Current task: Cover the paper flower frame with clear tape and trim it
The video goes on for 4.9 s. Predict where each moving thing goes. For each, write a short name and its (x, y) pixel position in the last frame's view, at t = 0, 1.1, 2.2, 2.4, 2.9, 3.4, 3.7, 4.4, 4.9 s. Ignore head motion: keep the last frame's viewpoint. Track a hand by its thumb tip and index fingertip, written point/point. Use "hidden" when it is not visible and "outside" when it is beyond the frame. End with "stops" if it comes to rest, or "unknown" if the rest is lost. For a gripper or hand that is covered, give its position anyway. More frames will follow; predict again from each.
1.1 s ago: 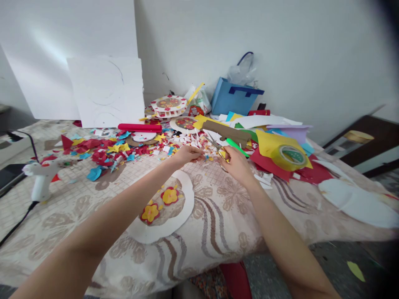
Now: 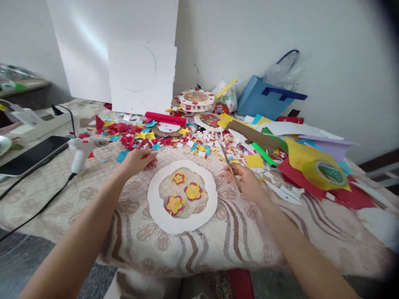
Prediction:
white paper flower frame: (183, 195) (183, 195) (183, 195) (183, 195) (179, 190) (182, 187) (180, 188) stops
gold-handled scissors: (229, 165) (221, 171) (220, 172) (220, 172) (223, 169) (236, 163) (230, 173) (226, 175) (226, 175)
left hand: (160, 153)/(155, 162) (164, 167)/(159, 172) (151, 181)/(148, 183) (149, 194)/(150, 195) (157, 178)/(155, 163) (170, 154)/(175, 149) (170, 156)/(175, 149) (170, 156)/(176, 151) (170, 156)/(177, 152)
right hand: (224, 172)/(224, 173) (215, 178)/(214, 176) (215, 178)/(214, 176) (215, 179)/(214, 176) (217, 176)/(216, 174) (231, 170)/(232, 171) (228, 179)/(237, 183) (226, 182)/(234, 184) (223, 180)/(233, 184)

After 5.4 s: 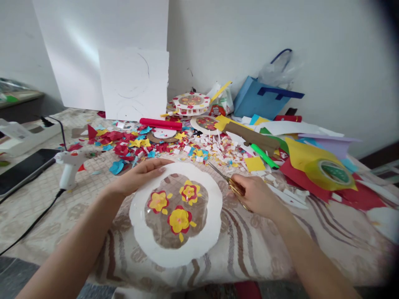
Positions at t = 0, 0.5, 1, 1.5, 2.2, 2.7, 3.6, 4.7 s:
gold-handled scissors: (229, 181) (225, 189) (224, 187) (224, 188) (224, 188) (224, 187) (244, 172) (259, 187)
right hand: (226, 189)/(238, 192) (220, 199)/(235, 198) (221, 198)/(235, 197) (220, 199)/(236, 198) (219, 198)/(235, 196) (220, 195)/(235, 195) (239, 167)/(243, 183) (254, 183)/(263, 194)

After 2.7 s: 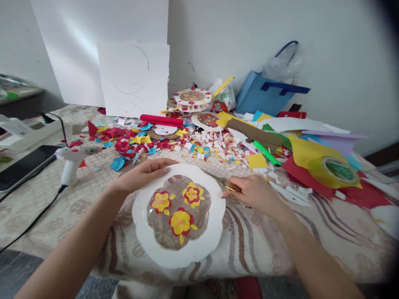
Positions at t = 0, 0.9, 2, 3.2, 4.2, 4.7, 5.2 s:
white paper flower frame: (179, 213) (175, 208) (173, 203) (177, 195) (176, 195) (175, 199) (175, 199)
gold-handled scissors: (226, 184) (246, 169) (261, 184) (253, 163) (248, 167) (248, 173) (246, 171)
left hand: (171, 171)/(178, 167) (168, 168)/(175, 164) (166, 167)/(171, 163) (162, 163)/(168, 157) (164, 165)/(168, 160) (167, 163)/(168, 160) (226, 152)/(226, 147)
right hand: (221, 191)/(237, 192) (241, 164)/(244, 180) (256, 180)/(265, 191) (256, 162)/(247, 173) (254, 163)/(244, 180) (250, 166)/(240, 183) (251, 166)/(238, 184)

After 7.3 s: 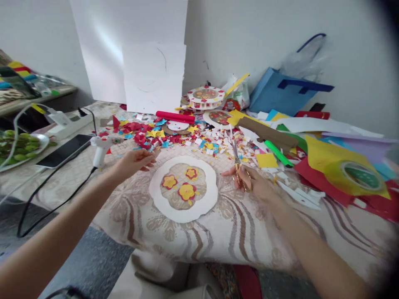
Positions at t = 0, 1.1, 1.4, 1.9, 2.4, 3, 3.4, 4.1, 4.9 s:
white paper flower frame: (184, 188) (190, 193) (193, 190) (199, 193) (206, 183) (198, 182) (195, 182) stops
gold-handled scissors: (238, 165) (234, 168) (238, 164) (244, 161) (255, 157) (243, 151) (242, 166) (235, 165) (237, 163)
left hand: (157, 158)/(154, 159) (169, 159)/(170, 160) (175, 165)/(176, 158) (181, 163)/(182, 156) (178, 168)/(179, 164) (177, 153)/(183, 144) (177, 152)/(183, 145) (180, 153)/(184, 147) (181, 153)/(185, 148)
right hand: (238, 166)/(230, 177) (236, 167)/(225, 174) (239, 164)/(229, 171) (232, 169)/(233, 167) (237, 165)/(240, 162) (238, 153)/(240, 163) (235, 171)/(247, 176) (232, 172)/(244, 176) (232, 171)/(247, 173)

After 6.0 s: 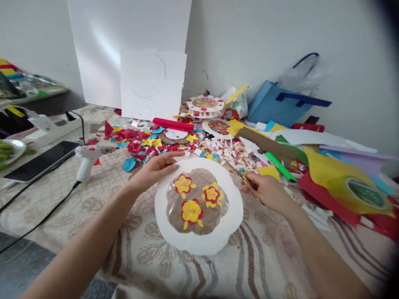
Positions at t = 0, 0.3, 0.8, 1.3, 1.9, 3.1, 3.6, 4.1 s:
white paper flower frame: (198, 203) (199, 205) (187, 238) (186, 243) (185, 246) (187, 232) (189, 226) (187, 228)
gold-handled scissors: (244, 178) (243, 178) (240, 182) (223, 195) (222, 197) (225, 193) stops
left hand: (179, 167)/(184, 154) (179, 166)/(185, 156) (186, 179)/(192, 177) (192, 188)/(196, 181) (193, 190)/(197, 182) (186, 175)/(193, 176) (184, 175)/(192, 172) (186, 179)/(194, 176)
right hand: (238, 184)/(251, 190) (238, 185)/(251, 189) (234, 190)/(241, 193) (218, 209)/(233, 204) (220, 209)/(233, 206) (223, 203)/(235, 204) (223, 200)/(236, 202) (222, 202)/(235, 205)

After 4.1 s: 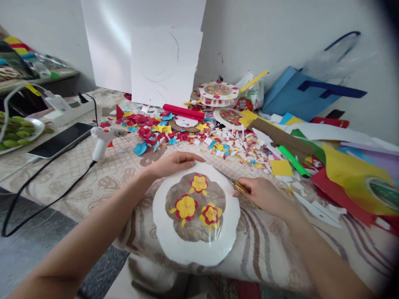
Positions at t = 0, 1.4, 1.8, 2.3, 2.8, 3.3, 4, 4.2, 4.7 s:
white paper flower frame: (196, 211) (198, 196) (197, 195) (195, 186) (190, 184) (188, 183) (191, 190) stops
gold-handled scissors: (235, 184) (246, 168) (248, 172) (249, 165) (248, 167) (241, 171) (236, 173) (234, 173) (233, 173)
left hand: (197, 165)/(204, 163) (193, 159)/(197, 157) (192, 158)/(196, 157) (187, 154)/(191, 151) (185, 153)/(187, 150) (185, 151)/(184, 151) (226, 153)/(218, 165) (226, 163)/(217, 167) (217, 158)/(210, 165)
right hand: (231, 191)/(244, 195) (239, 173)/(243, 181) (240, 172)/(247, 181) (244, 168)/(252, 180) (241, 170)/(252, 181) (234, 177)/(246, 183) (232, 181)/(243, 178) (231, 182)/(242, 178) (228, 182)/(240, 176)

